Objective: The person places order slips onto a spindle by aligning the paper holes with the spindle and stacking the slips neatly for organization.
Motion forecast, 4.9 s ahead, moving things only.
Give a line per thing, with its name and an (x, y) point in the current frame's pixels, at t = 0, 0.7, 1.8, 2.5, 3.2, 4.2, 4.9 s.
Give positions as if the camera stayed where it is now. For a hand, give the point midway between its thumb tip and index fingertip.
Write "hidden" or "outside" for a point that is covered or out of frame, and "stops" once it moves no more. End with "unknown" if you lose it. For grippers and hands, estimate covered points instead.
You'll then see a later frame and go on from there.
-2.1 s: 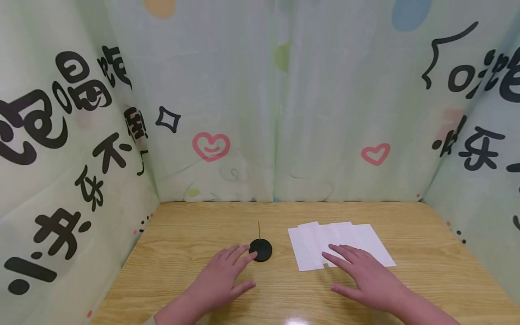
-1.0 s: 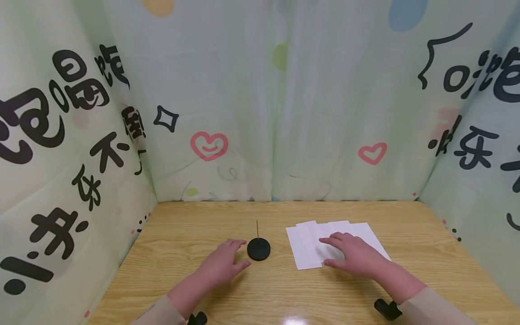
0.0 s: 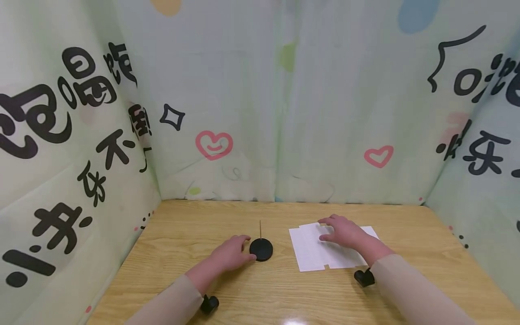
white paper order slip: (315, 245) (315, 245) (316, 244) (319, 243) (322, 237) (307, 238) (290, 238)
left hand: (261, 245) (263, 247) (265, 248) (265, 248) (265, 248) (263, 246) (264, 231)
right hand: (324, 230) (320, 229) (319, 230) (321, 223) (330, 213) (317, 212) (301, 212)

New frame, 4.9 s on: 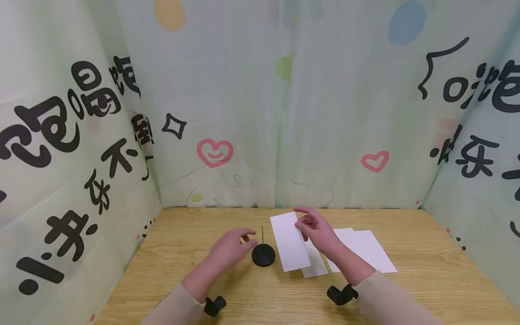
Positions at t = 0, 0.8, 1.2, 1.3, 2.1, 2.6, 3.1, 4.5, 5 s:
white paper order slip: (290, 241) (276, 246) (273, 245) (273, 245) (272, 247) (273, 248) (272, 253) (275, 269) (276, 274)
left hand: (265, 236) (269, 223) (268, 222) (268, 222) (269, 224) (268, 223) (266, 227) (268, 245) (267, 252)
right hand: (301, 216) (286, 219) (284, 219) (284, 219) (284, 220) (283, 222) (284, 226) (283, 244) (283, 249)

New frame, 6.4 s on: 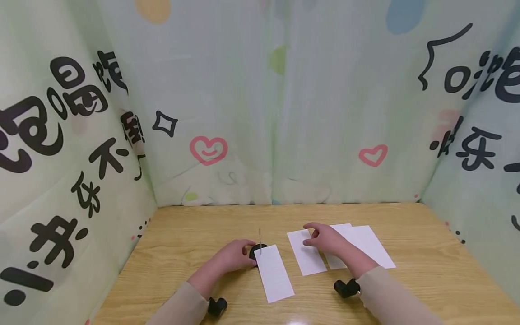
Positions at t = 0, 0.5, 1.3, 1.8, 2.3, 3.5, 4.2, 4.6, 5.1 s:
white paper order slip: (306, 253) (306, 253) (308, 255) (309, 261) (305, 263) (310, 264) (298, 272) (295, 280) (293, 285)
left hand: (263, 252) (264, 252) (264, 252) (264, 253) (264, 253) (264, 253) (264, 253) (263, 249) (261, 230)
right hand: (309, 233) (314, 235) (311, 238) (311, 238) (312, 230) (312, 223) (302, 221) (298, 219) (294, 219)

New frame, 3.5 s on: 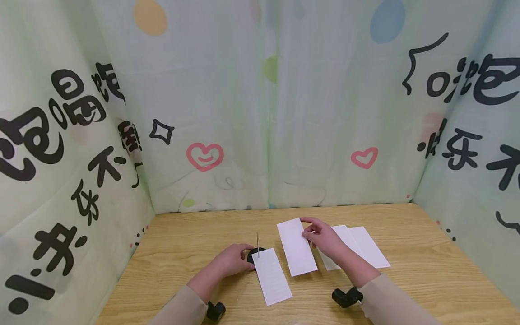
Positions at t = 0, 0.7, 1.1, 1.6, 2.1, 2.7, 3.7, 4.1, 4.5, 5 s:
white paper order slip: (297, 246) (287, 246) (283, 244) (279, 245) (274, 249) (271, 251) (271, 252) (271, 254) (271, 255) (272, 259)
left hand: (262, 256) (261, 256) (260, 252) (258, 233) (264, 226) (266, 228) (264, 227) (263, 229) (263, 229) (263, 234)
right hand: (307, 225) (297, 223) (294, 221) (290, 221) (284, 224) (281, 225) (281, 227) (280, 229) stops

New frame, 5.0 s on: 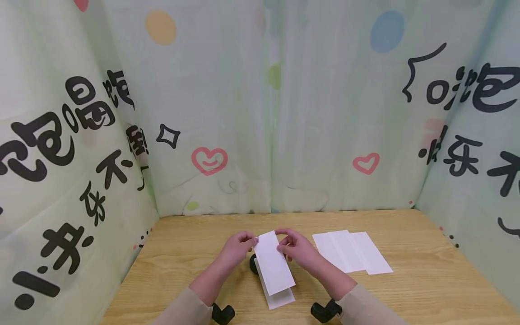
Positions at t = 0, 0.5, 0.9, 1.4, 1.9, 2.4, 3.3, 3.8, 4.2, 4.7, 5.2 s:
white paper order slip: (274, 263) (275, 267) (274, 272) (274, 275) (274, 279) stops
left hand: (265, 238) (264, 241) (264, 246) (264, 250) (263, 254) (264, 256) (262, 257) stops
right hand: (282, 237) (283, 242) (282, 247) (282, 252) (282, 256) (282, 259) (286, 259) (302, 247) (318, 240) (337, 232) (348, 232)

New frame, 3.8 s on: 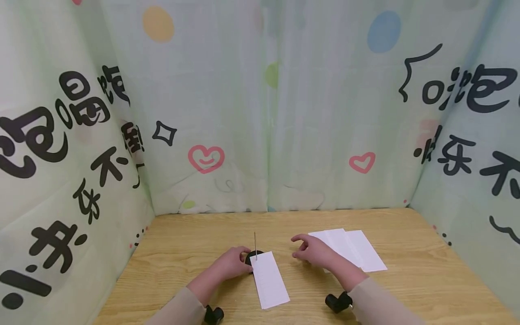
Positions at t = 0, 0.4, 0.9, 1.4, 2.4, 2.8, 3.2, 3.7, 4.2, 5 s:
white paper order slip: (344, 246) (344, 246) (344, 246) (344, 246) (341, 245) (341, 245) (341, 244) (344, 239) (344, 237) (325, 236)
right hand: (298, 246) (314, 239) (333, 231) (344, 230) (344, 235) (345, 236) (346, 231) (350, 225) (351, 223) (334, 219)

